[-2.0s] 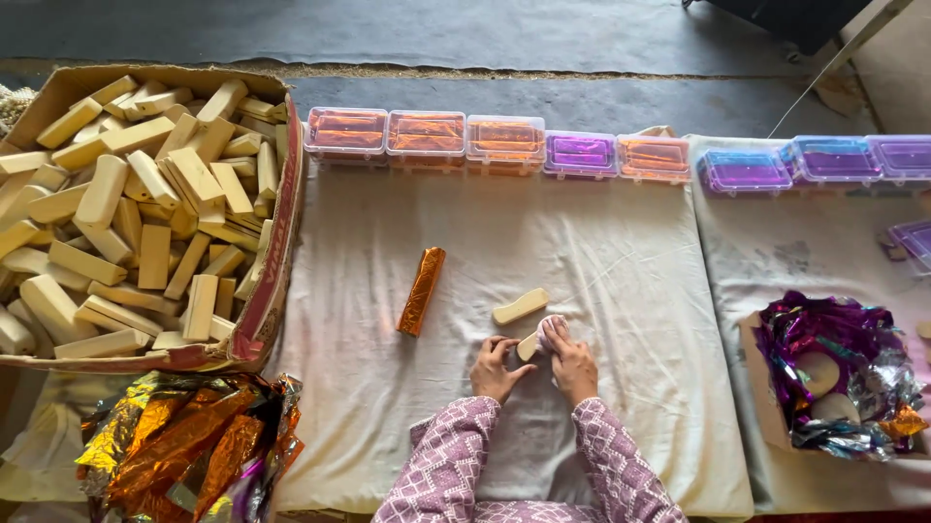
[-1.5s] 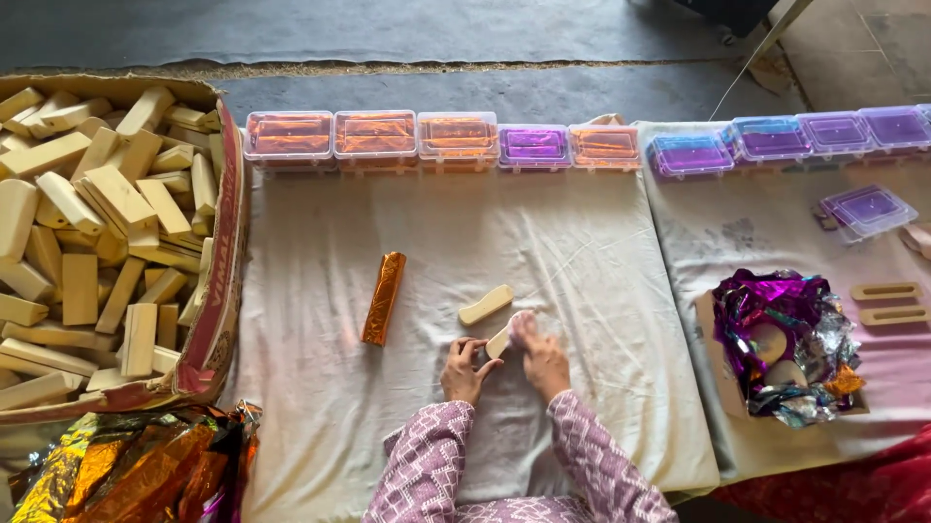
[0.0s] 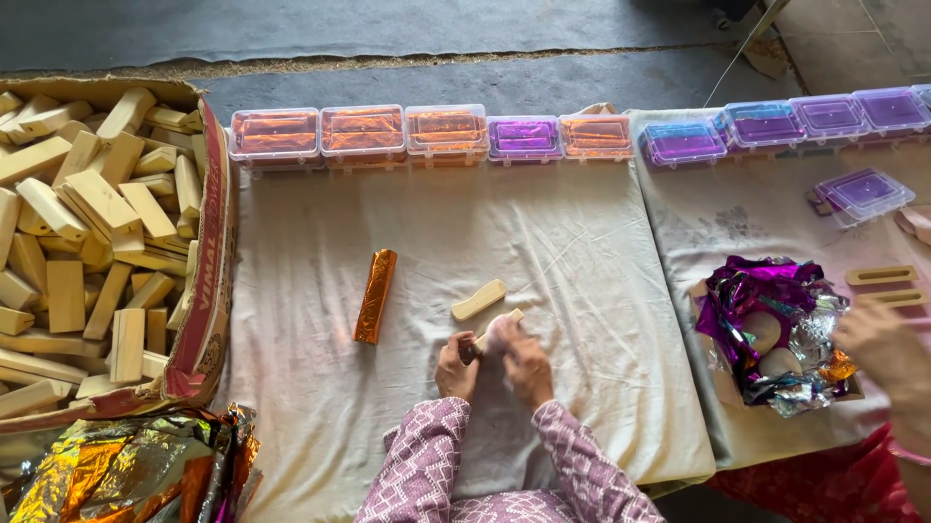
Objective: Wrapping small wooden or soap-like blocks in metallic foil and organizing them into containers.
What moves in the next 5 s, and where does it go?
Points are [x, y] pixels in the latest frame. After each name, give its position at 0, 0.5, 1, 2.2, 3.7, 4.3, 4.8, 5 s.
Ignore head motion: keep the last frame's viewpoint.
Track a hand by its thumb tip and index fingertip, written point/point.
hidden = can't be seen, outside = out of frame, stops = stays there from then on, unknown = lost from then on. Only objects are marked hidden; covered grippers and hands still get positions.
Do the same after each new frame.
pink wiping cloth: [502, 330] [503, 322] [510, 320] [519, 326] [490, 346] [487, 349] [484, 349] [512, 324]
right hand: [508, 354]/[500, 326] [510, 349]/[494, 320] [518, 343]/[504, 313] [529, 355]/[508, 321] [507, 363]/[494, 339] [505, 367]/[483, 342] [501, 369]/[481, 342] [519, 348]/[504, 318]

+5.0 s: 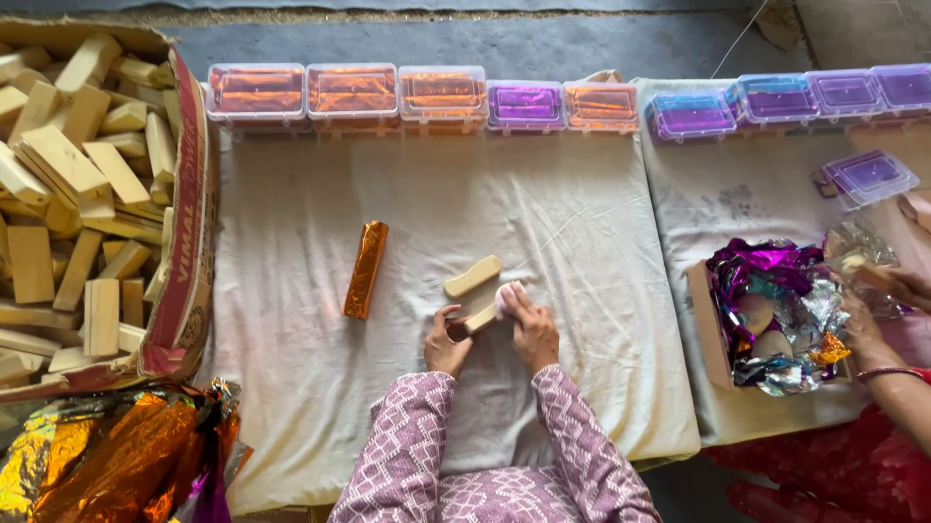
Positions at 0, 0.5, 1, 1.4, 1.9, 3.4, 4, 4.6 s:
pink wiping cloth: [508, 298] [502, 310] [502, 316] [521, 296] [518, 295] [495, 310] [514, 309] [596, 291]
left hand: [469, 337]/[455, 308] [475, 332]/[471, 317] [467, 322]/[471, 312] [476, 323]/[465, 295] [478, 327]/[464, 303] [476, 337]/[459, 308] [477, 334]/[465, 309] [467, 315]/[460, 309]
right hand: [513, 321]/[500, 291] [511, 334]/[492, 303] [515, 340]/[493, 309] [526, 315]/[519, 285] [524, 317]/[508, 286] [508, 333]/[488, 305] [521, 333]/[507, 303] [583, 301]/[598, 279]

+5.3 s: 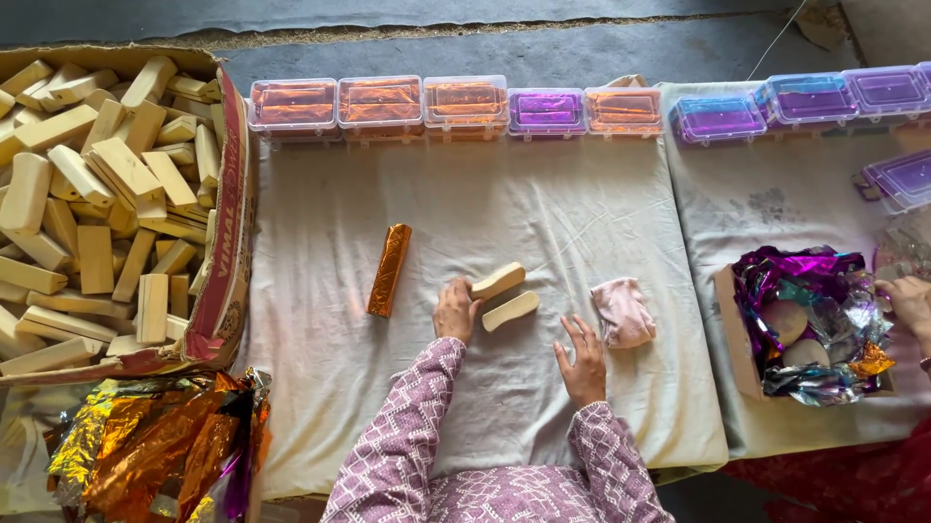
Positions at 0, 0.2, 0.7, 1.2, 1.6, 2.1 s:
curved pale wooden block: [498, 280] [502, 286] [499, 305] [500, 308] [494, 302] [493, 302]
left hand: [481, 299]/[466, 284] [482, 309]/[473, 294] [489, 336]/[486, 313] [485, 330]/[478, 306] [477, 318]/[474, 293] [473, 321]/[470, 267]
right hand: [555, 343]/[564, 315] [553, 336]/[560, 309] [517, 324]/[512, 283] [520, 319]/[510, 293] stops

